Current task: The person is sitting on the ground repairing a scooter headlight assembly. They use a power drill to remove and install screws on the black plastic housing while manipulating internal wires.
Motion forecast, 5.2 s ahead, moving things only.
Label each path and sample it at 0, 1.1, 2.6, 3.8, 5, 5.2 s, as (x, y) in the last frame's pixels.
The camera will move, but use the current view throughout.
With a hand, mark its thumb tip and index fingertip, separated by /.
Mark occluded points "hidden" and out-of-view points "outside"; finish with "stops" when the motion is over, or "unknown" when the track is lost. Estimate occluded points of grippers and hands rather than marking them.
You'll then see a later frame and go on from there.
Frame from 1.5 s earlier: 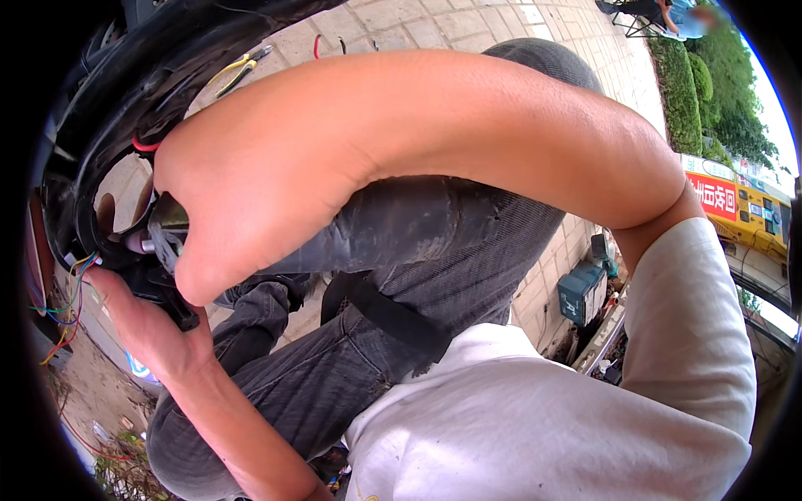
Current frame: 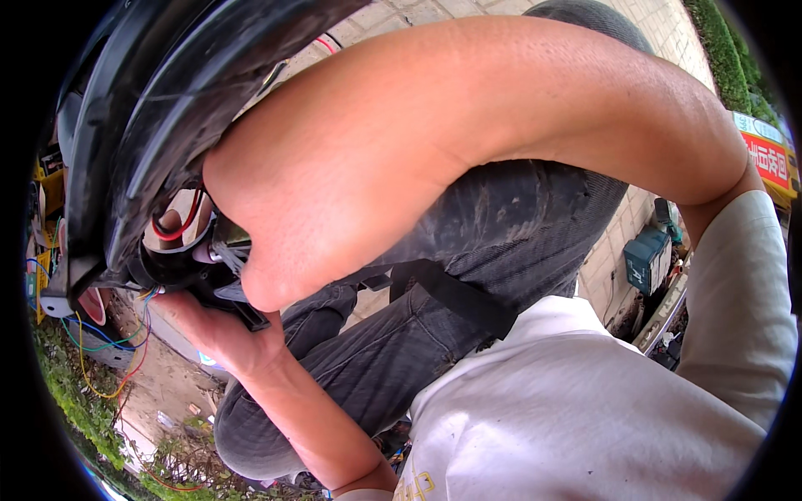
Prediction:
black scooter headlight housing: (144, 157) (145, 155) (173, 171) (287, 167) stops
black taped rotary grinder: (457, 215) (456, 217) (355, 361) (359, 366) (362, 352) (358, 355)
left hand: (145, 290)/(160, 229) (143, 290)/(161, 232) (160, 300)/(171, 239) (167, 299)/(172, 244) (159, 306)/(173, 241) (159, 302)/(174, 237)
right hand: (304, 291)/(295, 253) (265, 285)/(249, 258) (219, 308)/(257, 351) (214, 315)/(260, 351) (218, 306)/(259, 342) (209, 317)/(251, 352)

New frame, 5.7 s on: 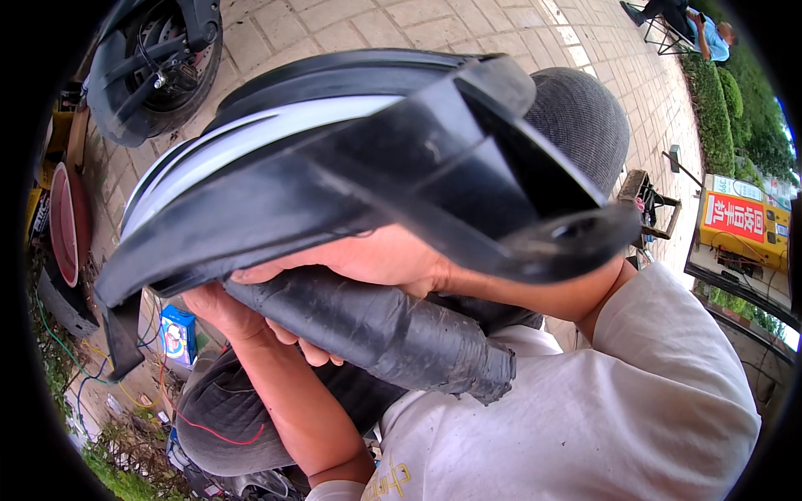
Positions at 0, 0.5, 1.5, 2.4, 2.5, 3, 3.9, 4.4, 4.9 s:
black scooter headlight housing: (307, 175) (309, 183) (319, 216) (288, 148) (210, 127) (159, 180) (192, 136) (237, 136) (237, 136)
black taped rotary grinder: (370, 328) (372, 326) (392, 345) (361, 308) (360, 310) (444, 308) (418, 227) (396, 207) (345, 184)
left hand: (156, 259)/(180, 208) (166, 256)/(189, 206) (178, 261)/(194, 228) (148, 259)/(183, 197) (151, 255)/(181, 200) (146, 233)/(179, 178) (199, 217)/(217, 188) (253, 186)/(238, 160) (252, 188)/(248, 177)
right hand: (238, 266)/(258, 308) (232, 253)/(259, 308) (243, 233)/(265, 293) (239, 235)/(240, 276) (241, 247)/(256, 297) (476, 367)/(339, 263) (388, 257)/(359, 157) (365, 256)/(361, 159) (334, 232)/(334, 158)

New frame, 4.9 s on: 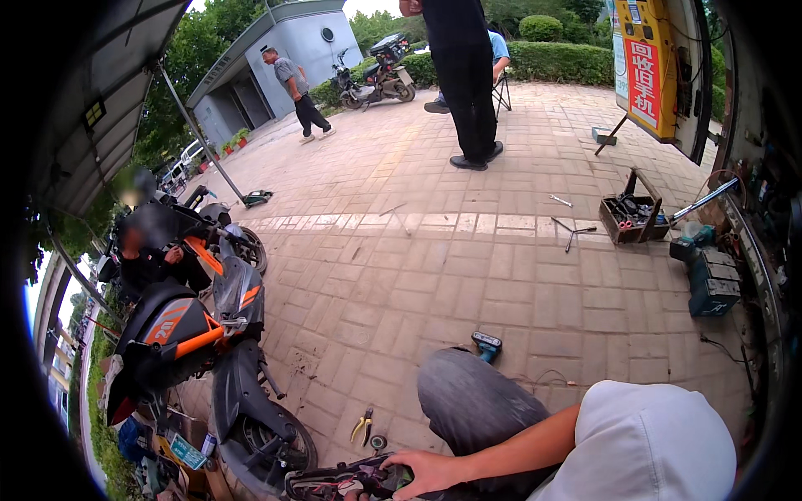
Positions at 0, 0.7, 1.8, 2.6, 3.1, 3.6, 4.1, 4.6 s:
black scooter headlight housing: (345, 483) (345, 483) outside outside (343, 500) outside outside outside
black taped rotary grinder: (396, 478) (411, 472) outside (382, 459) (384, 452) (375, 451) (386, 451) (381, 433)
left hand: (368, 496)/(364, 492) outside outside outside outside outside outside outside
right hand: (401, 498)/(386, 471) (403, 493)/(386, 462) outside/(381, 495) (384, 478)/(368, 463) (387, 473)/(369, 455) (382, 472)/(362, 459) (365, 453)/(363, 438) (344, 422)/(358, 429)

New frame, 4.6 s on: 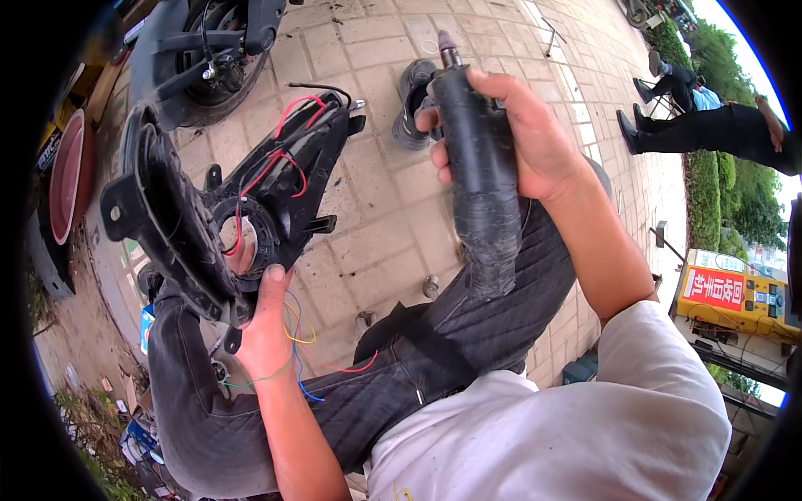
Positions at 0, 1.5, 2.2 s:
black taped rotary grinder: (480, 169) (435, 293) (440, 291)
right hand: (459, 94)/(437, 122) (317, 267)/(335, 295) (320, 269)/(338, 292)

